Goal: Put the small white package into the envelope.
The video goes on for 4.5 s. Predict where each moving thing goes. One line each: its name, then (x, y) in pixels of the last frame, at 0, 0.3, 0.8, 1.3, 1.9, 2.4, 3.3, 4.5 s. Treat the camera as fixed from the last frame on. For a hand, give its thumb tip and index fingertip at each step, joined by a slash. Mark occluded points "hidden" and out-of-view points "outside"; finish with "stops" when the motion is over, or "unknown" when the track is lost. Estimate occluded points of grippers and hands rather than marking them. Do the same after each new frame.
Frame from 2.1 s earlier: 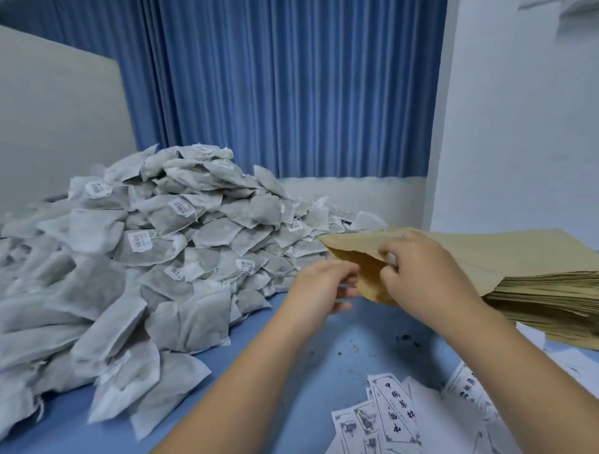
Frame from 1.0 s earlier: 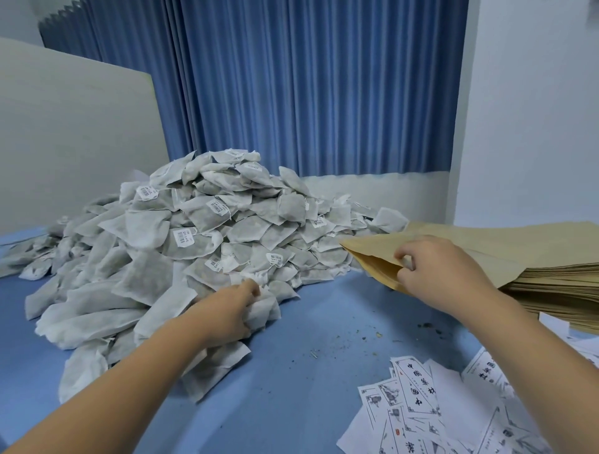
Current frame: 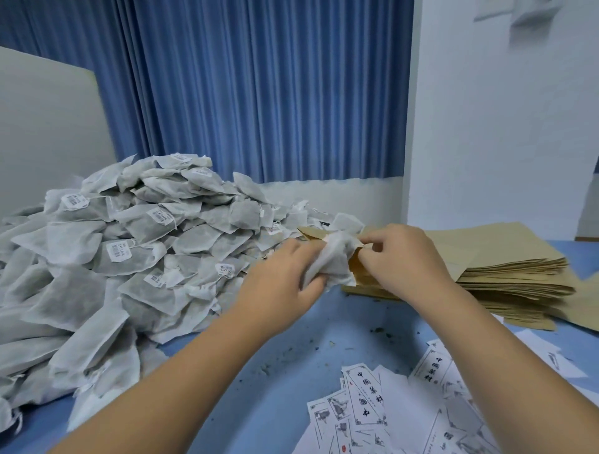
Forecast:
kraft paper envelope: (388, 255) (396, 258) (398, 258) (391, 261) (379, 260) (375, 262) (378, 262) (384, 261)
white sachet bunch: (329, 260) (350, 278) (364, 268) (358, 265) (355, 266) (352, 270) (352, 274) (362, 273)
white sachet bunch: hidden hidden hidden (208, 272) (208, 272) (214, 271) (243, 303) (298, 301)
left hand: (325, 275)/(329, 243) (335, 289)/(353, 261) (356, 279)/(364, 243) (349, 272)/(341, 263) (285, 275)/(286, 259) (224, 291)/(243, 265) (229, 301)/(248, 278) (309, 309)/(279, 300)
right hand: (364, 247)/(358, 254) (378, 244)/(372, 243) (373, 246)/(357, 250) (372, 243)/(355, 236) (363, 254)/(359, 253) (359, 257)/(360, 258) (357, 262)/(356, 261) (364, 261)/(354, 260)

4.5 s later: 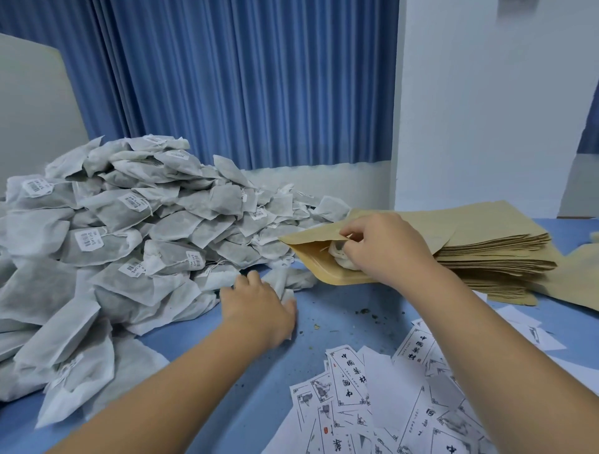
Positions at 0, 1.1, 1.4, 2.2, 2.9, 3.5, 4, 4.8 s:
kraft paper envelope: (367, 242) (370, 241) (371, 245) (389, 234) (385, 237) (395, 237) (394, 237) (384, 233)
white sachet bunch: (279, 286) (339, 274) (343, 251) (361, 236) (365, 235) (384, 242) hidden hidden
small white sachet: hidden hidden hidden hidden (270, 271) (303, 283) (365, 238) (358, 231)
left hand: (293, 294)/(262, 286) (330, 285)/(334, 259) (332, 240)/(328, 234) (374, 260)/(382, 229) (344, 230)/(357, 231) (300, 291)/(294, 281) (351, 241)/(370, 224) (369, 255)/(383, 252)
right hand: (346, 242)/(336, 242) (355, 238)/(339, 231) (361, 230)/(344, 231) (378, 204)/(360, 204) (379, 204)/(370, 209) (386, 221)/(372, 215) (391, 210)/(376, 209) (376, 211)/(360, 211)

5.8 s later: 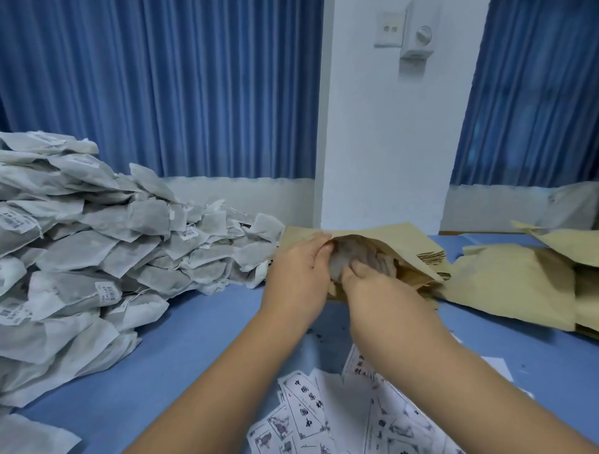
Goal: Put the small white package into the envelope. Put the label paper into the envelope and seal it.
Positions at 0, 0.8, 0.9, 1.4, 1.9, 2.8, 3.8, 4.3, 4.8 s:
kraft paper envelope: (365, 257) (370, 269) (370, 277) (372, 279) (371, 276) (375, 274) (279, 400) (279, 378) (280, 385)
small white sachet: (354, 256) (363, 266) (366, 272) (369, 276) (376, 275) (377, 272) hidden hidden hidden
printed paper label: hidden hidden (358, 372) (366, 376) (387, 313) hidden hidden hidden hidden
left hand: (324, 245)/(337, 238) (334, 251)/(341, 261) (335, 262)/(338, 270) (324, 281)/(351, 276) (334, 278)/(348, 277) (331, 258)/(334, 263) outside/(283, 430) outside/(223, 449) outside/(188, 449)
right hand: (357, 300)/(336, 264) (364, 333)/(342, 324) (357, 366)/(339, 348) (352, 389)/(361, 380) (408, 327)/(400, 324) (396, 334)/(394, 314) outside outside (385, 441)/(376, 446)

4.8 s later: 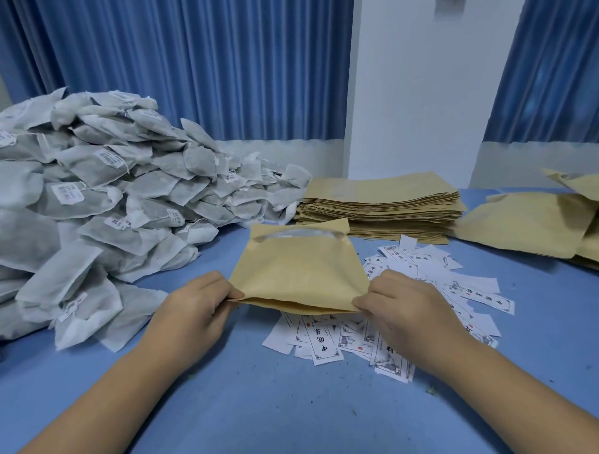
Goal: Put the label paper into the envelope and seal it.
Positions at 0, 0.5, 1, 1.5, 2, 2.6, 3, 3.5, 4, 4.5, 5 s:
kraft paper envelope: (299, 268) (297, 270) (298, 271) (304, 269) (316, 268) (328, 266) (318, 261) (400, 241) outside outside outside
left hand: (234, 299)/(239, 301) (231, 301)/(230, 305) (246, 307)/(245, 313) (273, 317)/(266, 317) (316, 320)/(305, 312) (262, 313)/(267, 294) (257, 256)/(274, 267) (325, 263)/(328, 238) outside outside outside
right hand: (375, 311)/(366, 309) (363, 305)/(357, 303) (350, 306)/(349, 310) (342, 311)/(343, 316) (345, 304)/(350, 312) (366, 294)/(367, 289) (358, 295)/(346, 271) (447, 318)/(410, 266) outside outside outside

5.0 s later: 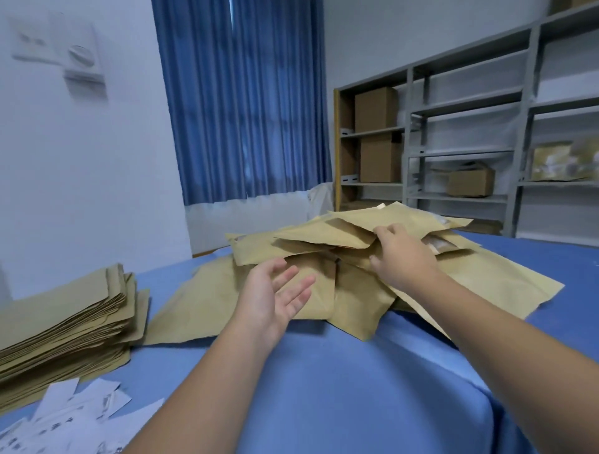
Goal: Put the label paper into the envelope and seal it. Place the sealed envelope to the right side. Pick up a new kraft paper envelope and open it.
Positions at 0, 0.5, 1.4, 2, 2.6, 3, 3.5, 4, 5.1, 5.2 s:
kraft paper envelope: (398, 221) (373, 227) (373, 227) hidden hidden hidden hidden hidden hidden hidden
kraft paper envelope: (51, 304) (51, 304) (78, 300) (105, 289) (63, 350) (6, 365) (24, 367) (12, 379) (3, 367) (8, 365)
left hand: (287, 266)/(291, 261) (50, 344)/(64, 337) outside outside outside outside outside outside unknown
right hand: (370, 251)/(375, 229) (185, 329)/(172, 299) (16, 393)/(21, 315) outside outside outside outside outside outside outside

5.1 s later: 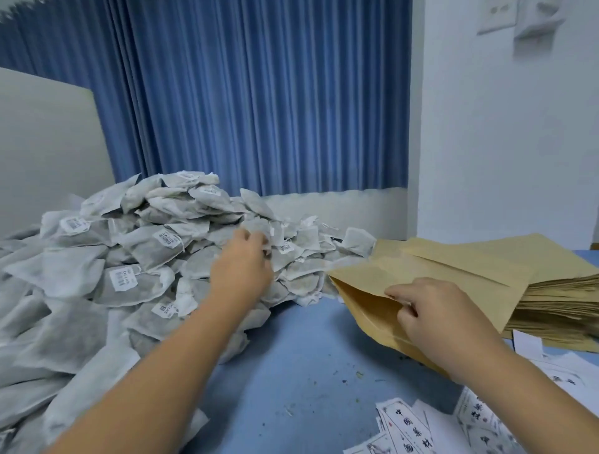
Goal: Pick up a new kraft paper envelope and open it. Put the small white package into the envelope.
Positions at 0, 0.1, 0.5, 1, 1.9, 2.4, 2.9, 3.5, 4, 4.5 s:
kraft paper envelope: (431, 290) (432, 290) (431, 291) (436, 287) (447, 292) (448, 294) (474, 295) (481, 292) (476, 285) (452, 298)
white sachet bunch: (255, 230) (255, 230) (257, 238) (269, 247) (322, 369) (334, 366) (421, 304) (444, 317) (444, 312) (428, 319)
left hand: (262, 258)/(261, 239) (260, 255)/(250, 233) (267, 257)/(261, 241) (270, 254)/(276, 242) (338, 383)/(334, 335) (320, 388)/(342, 350) (395, 330)/(399, 279) (418, 315)/(429, 274) (454, 321)/(424, 298) (408, 312)/(420, 300)
right hand: (408, 306)/(393, 300) (412, 308)/(396, 302) (408, 320)/(397, 315) (426, 303)/(411, 293) (431, 297)/(401, 284) (430, 302)/(400, 289) (430, 291)/(410, 292) (437, 285)/(420, 282) (445, 270)/(421, 273) (424, 281)/(407, 281)

